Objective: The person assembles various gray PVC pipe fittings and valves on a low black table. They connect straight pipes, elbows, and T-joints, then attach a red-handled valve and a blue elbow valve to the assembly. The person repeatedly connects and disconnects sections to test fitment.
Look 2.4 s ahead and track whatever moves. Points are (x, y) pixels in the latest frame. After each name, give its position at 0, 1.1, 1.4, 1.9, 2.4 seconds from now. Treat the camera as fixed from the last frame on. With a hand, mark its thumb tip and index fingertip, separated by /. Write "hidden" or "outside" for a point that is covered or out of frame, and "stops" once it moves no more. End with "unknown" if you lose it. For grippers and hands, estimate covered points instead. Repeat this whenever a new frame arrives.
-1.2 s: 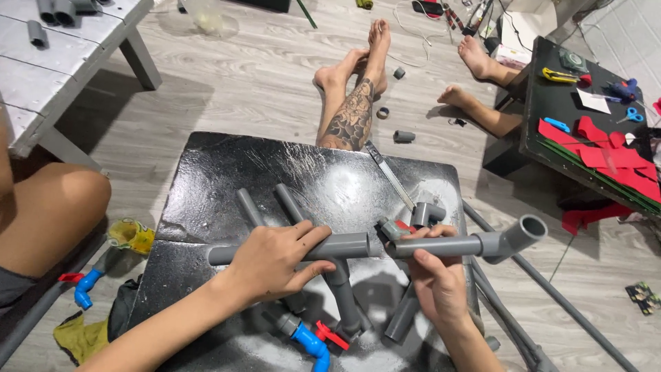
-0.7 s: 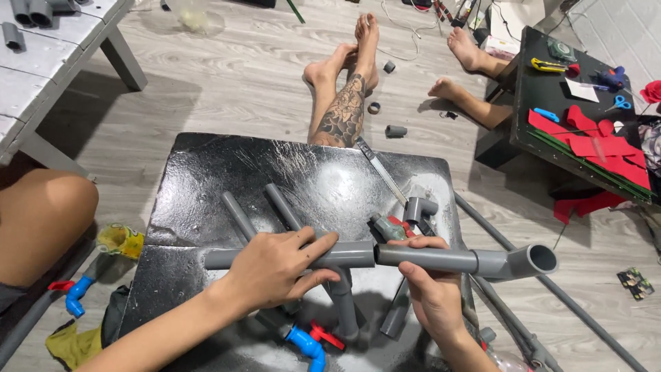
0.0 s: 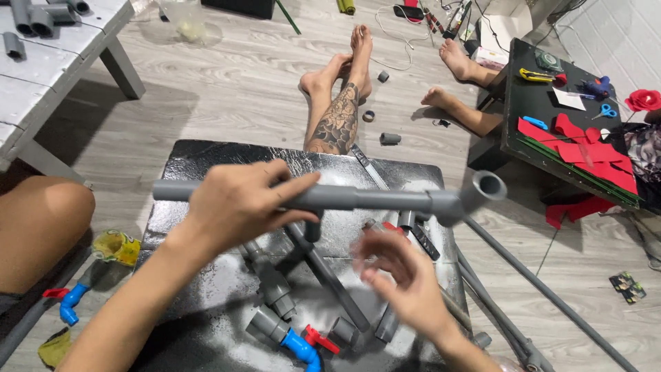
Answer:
gray PVC pipe with T-joint: (263, 194) (242, 207) (231, 201) (265, 160) (269, 153)
gray PVC pipe with elbow: (431, 202) (406, 269) (408, 268) (379, 269) (356, 248)
left hand: (313, 210)/(315, 171) (307, 246)/(273, 205) (308, 236)/(274, 196) (298, 179)/(296, 164) (290, 166)/(291, 149)
right hand: (370, 269)/(366, 240) (414, 286)/(396, 268) (424, 289)/(397, 259) (386, 330)/(370, 305) (345, 279)/(352, 281)

